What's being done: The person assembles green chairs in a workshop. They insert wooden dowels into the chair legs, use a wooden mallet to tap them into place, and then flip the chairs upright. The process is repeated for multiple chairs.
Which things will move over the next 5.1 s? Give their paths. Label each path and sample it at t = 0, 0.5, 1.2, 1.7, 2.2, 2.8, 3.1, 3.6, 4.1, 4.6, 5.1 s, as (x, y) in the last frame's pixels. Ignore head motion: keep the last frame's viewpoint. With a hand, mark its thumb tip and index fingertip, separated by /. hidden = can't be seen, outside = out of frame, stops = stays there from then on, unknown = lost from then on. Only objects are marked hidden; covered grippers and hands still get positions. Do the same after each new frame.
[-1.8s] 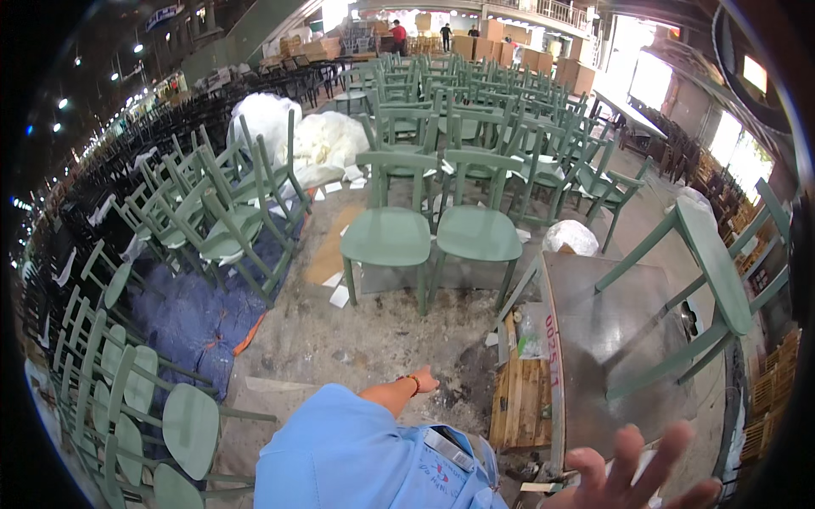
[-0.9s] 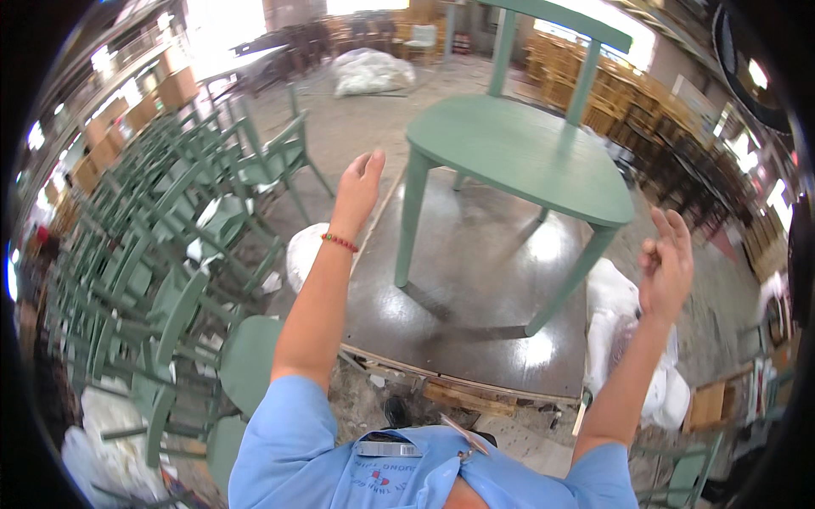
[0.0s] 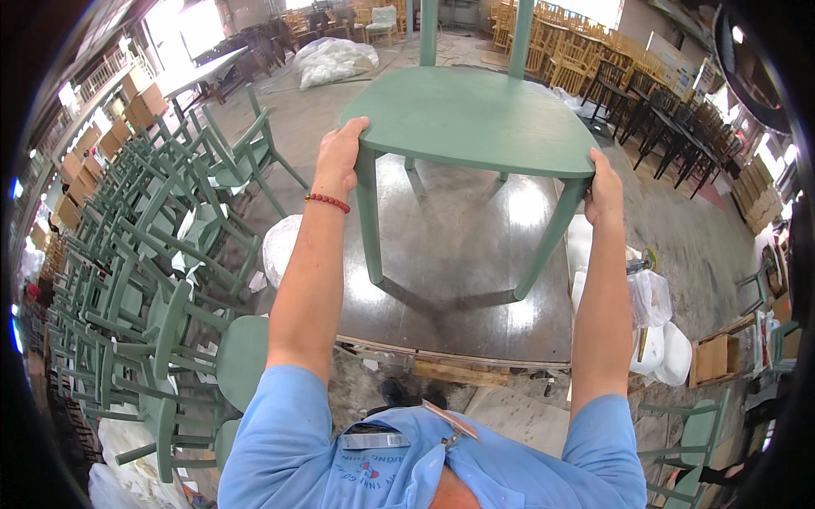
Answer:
green wooden chair: (471, 125) (471, 125) (472, 134) (501, 268) (574, 410) (650, 425) (686, 366) (696, 343) (686, 344) stops
small paintbrush with green paint: (575, 380) (575, 380) (575, 380) (575, 380) (575, 380) (575, 380) (575, 380) (575, 380) (575, 380) (575, 380) (561, 371)
left hand: (365, 115)/(371, 125) (363, 118)/(365, 129) (363, 132)/(370, 131) (373, 354)/(380, 328) (401, 132)/(457, 131) unknown
right hand: (594, 147)/(581, 149) (583, 143)/(570, 143) (607, 173)/(595, 168) unknown

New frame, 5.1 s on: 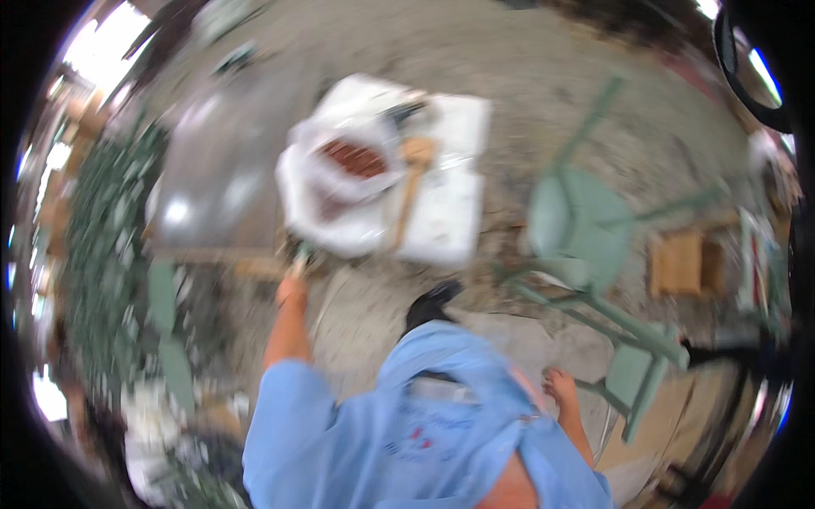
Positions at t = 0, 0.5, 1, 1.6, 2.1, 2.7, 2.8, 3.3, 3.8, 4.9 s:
small paintbrush with green paint: (301, 261) (401, 271) (592, 349) (589, 307) (579, 302) (595, 289) (602, 288) (657, 349) (682, 379) (690, 378)
left hand: (303, 275)/(299, 274) (393, 293)/(398, 288) (542, 359)/(537, 362) (567, 290)/(577, 266) (574, 292)/(575, 270) (571, 294)/(577, 269) (570, 293)/(576, 268) (565, 286)/(573, 266) (564, 286)/(572, 268) (556, 296)/(568, 273)
right hand: (548, 370)/(547, 367) (517, 343)/(514, 328) (578, 355)/(573, 333) (573, 329)/(594, 313) (574, 326)/(593, 310) (584, 311)/(600, 295) (584, 313)/(600, 298) (632, 359)/(646, 352) (671, 381)/(674, 381) (684, 377)/(687, 379)

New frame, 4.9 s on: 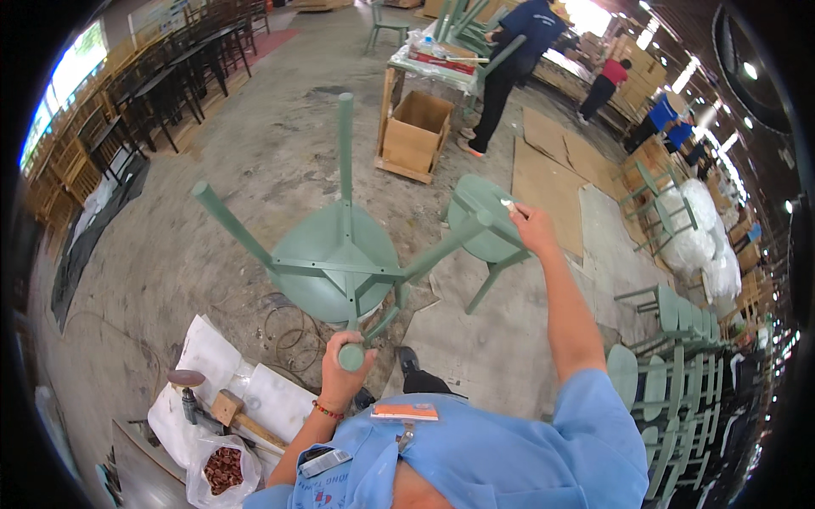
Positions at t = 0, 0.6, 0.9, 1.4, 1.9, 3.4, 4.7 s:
small paintbrush with green paint: (508, 205) (354, 100) (351, 98) (356, 92) (354, 106) (210, 185) (171, 385)
left hand: (374, 355)/(356, 340) (372, 366)/(351, 353) (374, 359)/(352, 353) (373, 359)/(351, 353) (373, 361)/(351, 354) (376, 351)/(356, 344) (201, 382)/(215, 371)
right hand: (505, 210)/(509, 203) (361, 109)/(357, 100) (360, 102)/(355, 98) (361, 96)/(356, 95) (363, 112)/(356, 106) (221, 187)/(212, 186) (212, 382)/(172, 357)

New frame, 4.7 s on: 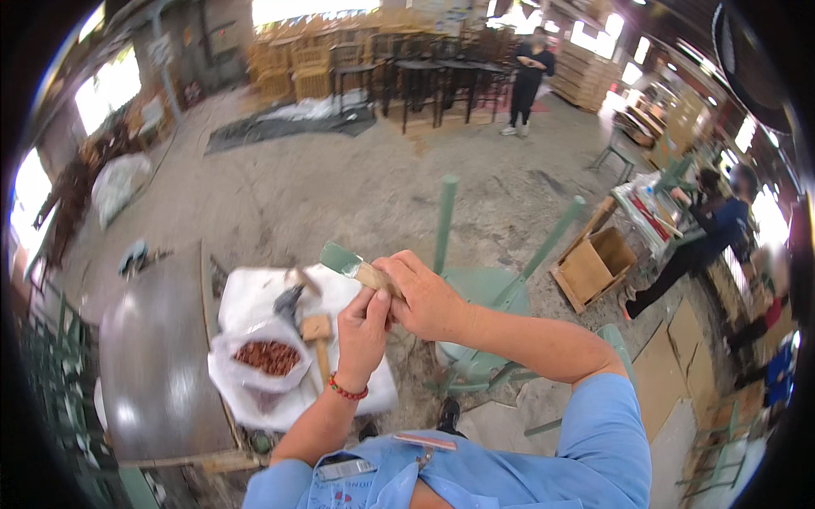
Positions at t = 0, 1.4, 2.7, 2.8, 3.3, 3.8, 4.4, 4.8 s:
small paintbrush with green paint: (360, 271) (266, 446) stops
wooden mallet: (320, 350) (320, 350) (414, 441) (422, 444) (525, 442) (576, 421) (596, 415) (657, 380)
left hand: (382, 292)/(395, 297) (275, 457)/(278, 461) (271, 351)/(274, 349) (269, 351)/(273, 349) (264, 359)/(269, 353) (549, 428)/(553, 428) (572, 421)/(575, 426) (602, 406)/(598, 406)
right hand: (389, 300)/(381, 258) (354, 367)/(357, 365) (433, 476)/(435, 466) (445, 480)/(446, 470) (520, 477)/(518, 459) (559, 448)/(565, 432) (585, 442)/(590, 426) (617, 405)/(617, 403)

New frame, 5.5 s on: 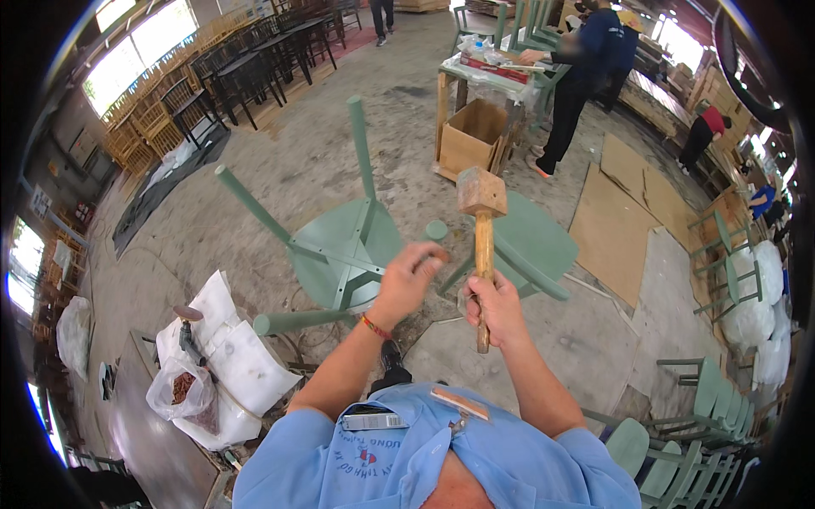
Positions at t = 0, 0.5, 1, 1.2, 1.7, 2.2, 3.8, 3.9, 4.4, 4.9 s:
green wooden chair: (346, 257) (346, 257) (346, 257) (346, 257) (346, 257) (343, 260) (332, 207) stops
wooden mallet: (484, 233) (527, 250) (485, 236) (484, 231) (480, 225) (689, 166) (411, 101) (414, 96) (395, 84) (374, 88)
small brown chair foot glide: (441, 255) (436, 221) (436, 223) (437, 223) (435, 224) (435, 233) stops
left hand: (437, 262)/(438, 248) (432, 224)/(438, 220) (431, 225)/(436, 219) (435, 225)/(439, 219) (434, 228)/(439, 220) (439, 248)/(420, 231) (370, 119)/(372, 121) (360, 114)/(361, 114) (348, 101)/(356, 101) (350, 103)/(356, 103)
right hand: (472, 281)/(474, 280) (515, 310)/(515, 287) (521, 298)/(523, 264) (521, 292)/(522, 259) (518, 280)/(518, 248) (606, 246)/(617, 182) (429, 143)/(436, 138) (427, 136)/(433, 133) (411, 119)/(413, 111) (393, 108)/(400, 99)

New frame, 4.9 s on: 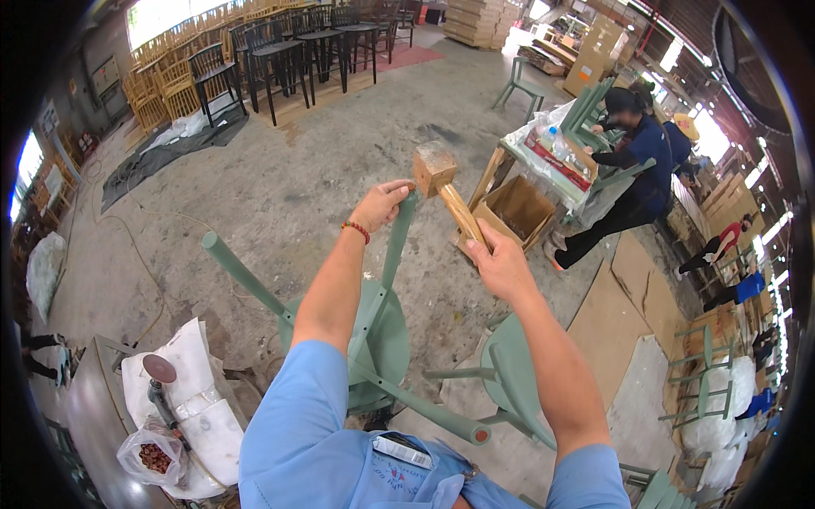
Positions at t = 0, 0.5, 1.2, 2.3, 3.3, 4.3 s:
wooden mallet: (452, 196) (537, 74) (508, 173) (162, 331) (235, 272) (172, 201)
left hand: (408, 188)/(413, 185) (403, 188)/(409, 183) (381, 226)/(393, 226) (209, 435)/(201, 410) (222, 225)/(235, 220) (223, 232)/(235, 221)
right hand: (471, 243)/(479, 222) (540, 159)/(535, 135) (516, 259)/(515, 259) (210, 413)/(222, 394) (247, 337)/(259, 310) (187, 262)/(211, 225)

